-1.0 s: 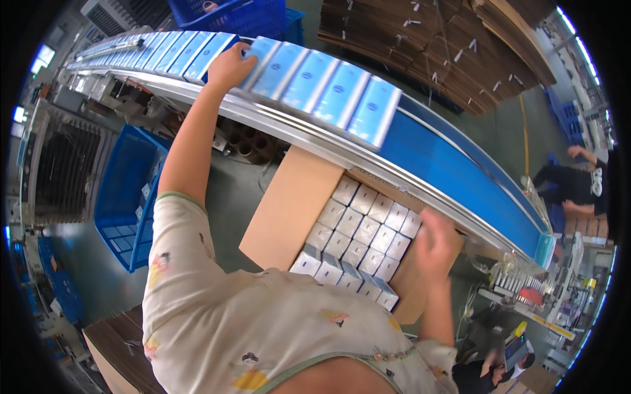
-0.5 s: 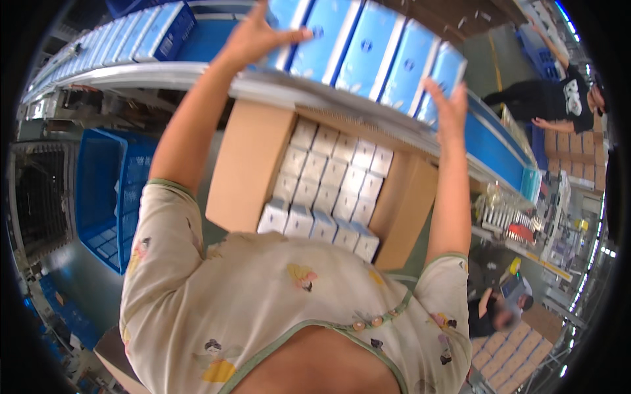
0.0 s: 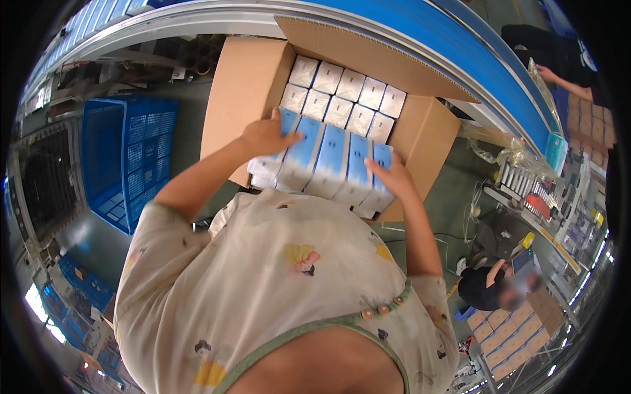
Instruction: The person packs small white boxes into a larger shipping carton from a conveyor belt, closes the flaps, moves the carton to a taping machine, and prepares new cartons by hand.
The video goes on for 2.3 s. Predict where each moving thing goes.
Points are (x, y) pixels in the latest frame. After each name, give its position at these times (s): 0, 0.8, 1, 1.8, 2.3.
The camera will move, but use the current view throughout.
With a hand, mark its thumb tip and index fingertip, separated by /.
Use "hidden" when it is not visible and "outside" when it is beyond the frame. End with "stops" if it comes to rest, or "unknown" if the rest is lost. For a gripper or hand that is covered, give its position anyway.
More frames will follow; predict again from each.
row of five blue-and-white tissue packs: (330, 163) (331, 145) stops
row of five blue-and-white tissue packs: (100, 13) outside outside outside (342, 129)
left hand: (298, 135)/(272, 110) outside outside outside (311, 111)/(287, 76)
right hand: (369, 163)/(388, 152) (362, 130)/(365, 132) (365, 132)/(367, 131) outside/(444, 1) (386, 138)/(399, 138)

